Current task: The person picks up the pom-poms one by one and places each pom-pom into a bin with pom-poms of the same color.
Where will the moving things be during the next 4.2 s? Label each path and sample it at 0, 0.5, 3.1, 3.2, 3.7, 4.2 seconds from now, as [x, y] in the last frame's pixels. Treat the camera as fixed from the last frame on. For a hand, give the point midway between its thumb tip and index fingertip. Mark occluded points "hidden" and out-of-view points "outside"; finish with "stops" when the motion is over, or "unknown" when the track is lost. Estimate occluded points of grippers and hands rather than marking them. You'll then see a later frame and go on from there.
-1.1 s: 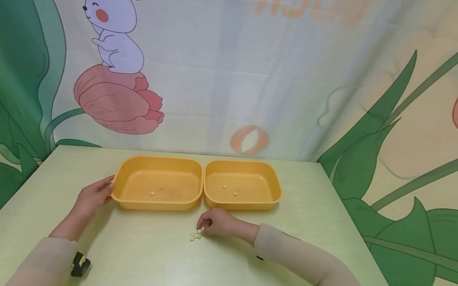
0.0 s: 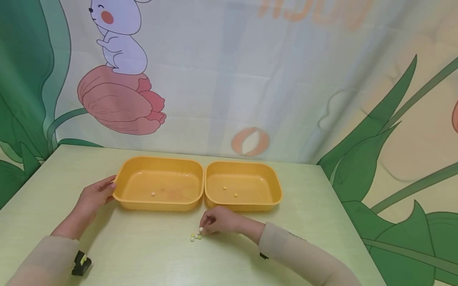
white pom-pom: [201, 229] [201, 216] [159, 164] [156, 162] [154, 170] [161, 178]
right hand: [205, 224] [205, 213] [164, 163] [162, 162] [161, 169] [167, 176]

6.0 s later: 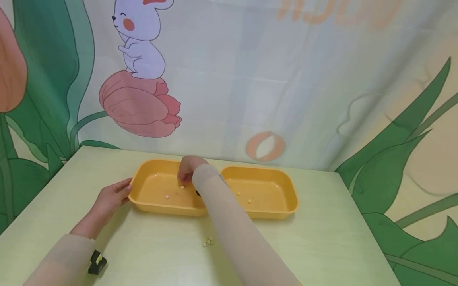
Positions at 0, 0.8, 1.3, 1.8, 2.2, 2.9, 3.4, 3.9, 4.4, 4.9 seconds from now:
yellow pom-pom: [212, 243] [212, 243] [212, 243] [212, 243] [212, 243] [211, 242] [212, 242] [217, 243] [236, 236] [259, 215]
right hand: [186, 177] [198, 165] [221, 193] [222, 220] [219, 233] [216, 238] [215, 238] [220, 237] [237, 230] [259, 212]

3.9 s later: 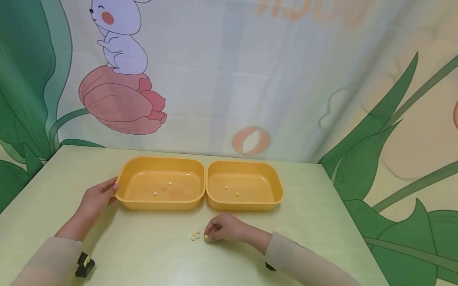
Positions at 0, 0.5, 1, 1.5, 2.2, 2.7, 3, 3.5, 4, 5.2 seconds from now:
yellow pom-pom: [206, 237] [224, 229] [246, 207] [258, 179] [255, 157] [251, 155] [244, 160] [238, 174] [236, 182] [235, 186]
right hand: [209, 231] [225, 223] [245, 204] [257, 178] [254, 158] [249, 156] [244, 160] [238, 172] [237, 180] [235, 182]

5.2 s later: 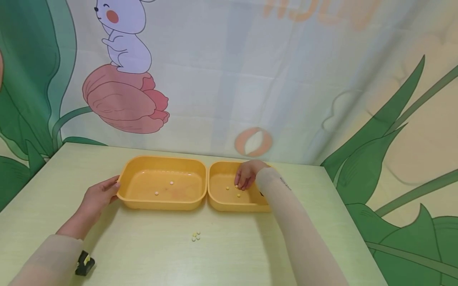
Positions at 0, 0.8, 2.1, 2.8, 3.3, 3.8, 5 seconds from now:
white pom-pom: [198, 233] [198, 233] [198, 233] [198, 233] [198, 233] [198, 231] [203, 216]
right hand: [237, 183] [241, 172] [218, 205] [205, 223] [203, 225] [202, 226] [206, 213]

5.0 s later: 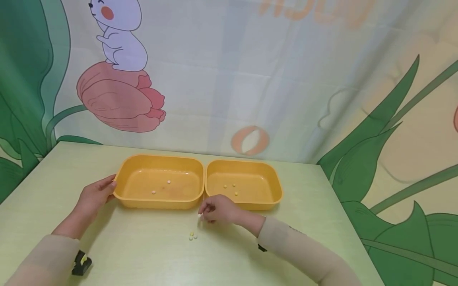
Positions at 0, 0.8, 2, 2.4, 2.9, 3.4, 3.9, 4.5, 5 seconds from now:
white pom-pom: [200, 214] [187, 183] [158, 158] [150, 164] [149, 169] [153, 176] [156, 181] [157, 184] [154, 184]
right hand: [203, 211] [191, 181] [166, 158] [158, 163] [156, 167] [160, 174] [163, 178] [164, 179] [164, 173]

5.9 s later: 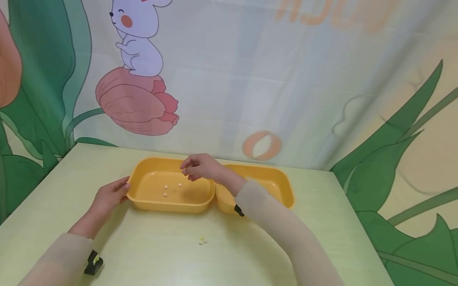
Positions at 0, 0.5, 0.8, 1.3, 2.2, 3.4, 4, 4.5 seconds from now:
white pom-pom: [205, 241] [205, 241] [205, 241] [205, 241] [205, 240] [208, 230] [207, 208] [197, 184]
right hand: [187, 169] [199, 193] [204, 210] [210, 226] [210, 235] [212, 225] [211, 205] [202, 183]

